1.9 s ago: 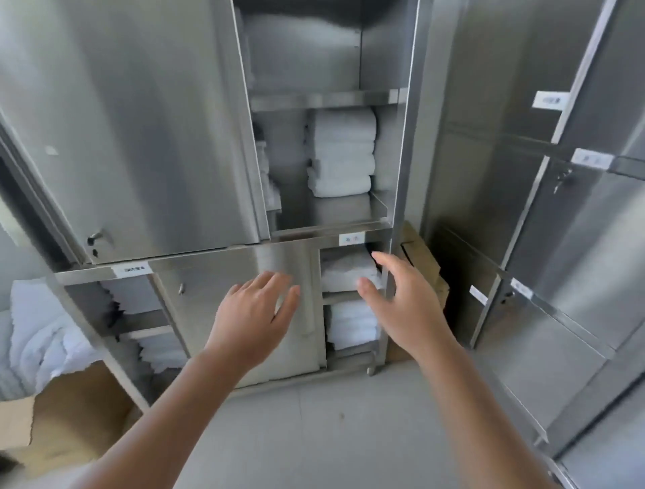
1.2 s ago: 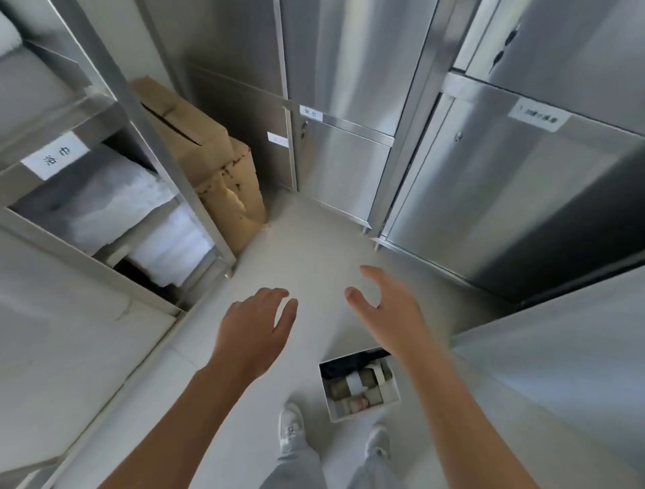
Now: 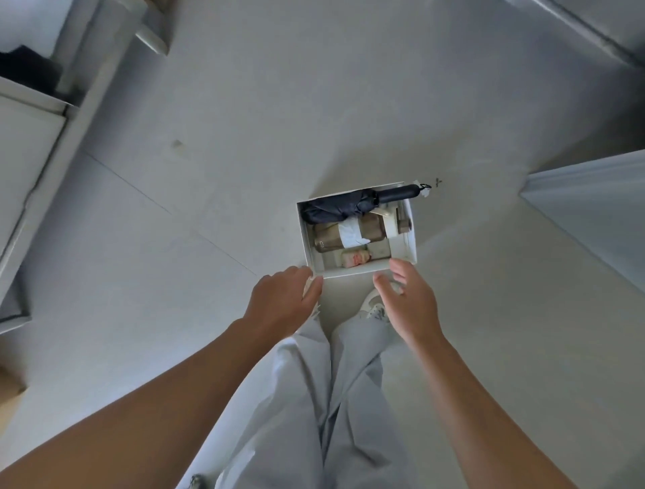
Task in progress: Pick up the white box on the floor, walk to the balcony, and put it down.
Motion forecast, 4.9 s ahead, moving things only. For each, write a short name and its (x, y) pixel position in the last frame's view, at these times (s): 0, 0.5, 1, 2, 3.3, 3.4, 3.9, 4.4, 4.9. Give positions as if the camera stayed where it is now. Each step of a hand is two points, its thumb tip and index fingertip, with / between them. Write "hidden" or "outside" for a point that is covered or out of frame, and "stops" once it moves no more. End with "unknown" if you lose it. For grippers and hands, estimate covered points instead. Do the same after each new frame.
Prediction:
white box with umbrella and bottles: (358, 230) (357, 227) (357, 229) (354, 228) (258, 193) (223, 198) hidden hidden hidden
left hand: (317, 276)/(309, 283) (312, 248)/(306, 250) (311, 252)/(308, 262) (302, 243)/(302, 240) (105, 234)/(120, 228) (7, 252)/(28, 260) unknown
right hand: (377, 274)/(388, 259) (394, 247)/(418, 236) (400, 246)/(403, 247) (408, 239)/(403, 247) (423, 224)/(415, 248) (442, 244)/(421, 253) unknown

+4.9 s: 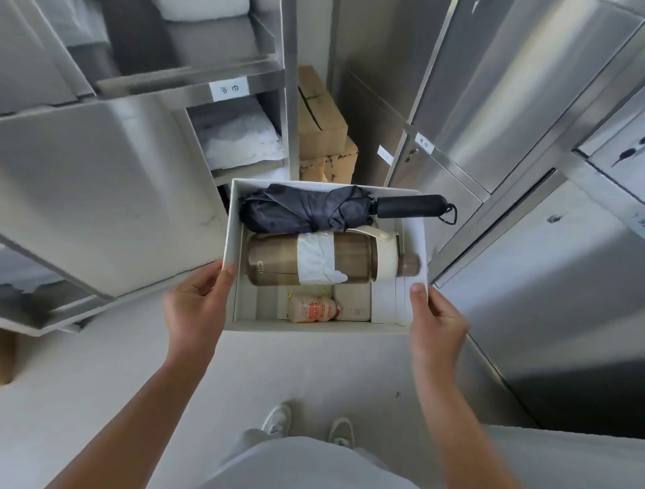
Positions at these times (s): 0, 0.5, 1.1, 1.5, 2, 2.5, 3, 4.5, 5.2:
white box with umbrella and bottles: (326, 257) (147, 325) outside outside outside outside outside outside outside
left hand: (231, 265)/(230, 257) (16, 432)/(25, 421) outside outside outside outside outside outside outside
right hand: (416, 286)/(413, 312) (260, 284)/(285, 309) outside/(3, 396) outside outside outside outside outside outside

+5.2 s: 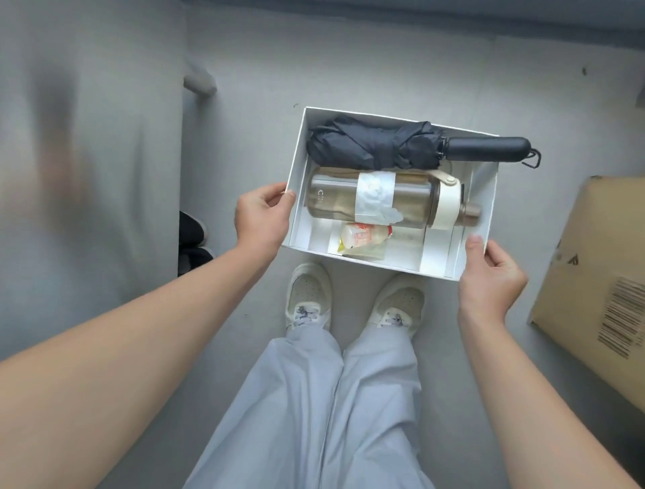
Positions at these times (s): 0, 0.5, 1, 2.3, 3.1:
white box with umbrella and bottles: (389, 192) (384, 131) (381, 91) (354, 85) (304, 74)
left hand: (292, 192)/(285, 186) (284, 143)/(281, 139) (278, 127)/(273, 128) (239, 148)/(254, 142) (209, 143)/(214, 141)
right hand: (470, 237)/(470, 261) (462, 181)/(455, 191) (445, 172)/(443, 157) (404, 174)/(404, 157) (367, 162)/(385, 145)

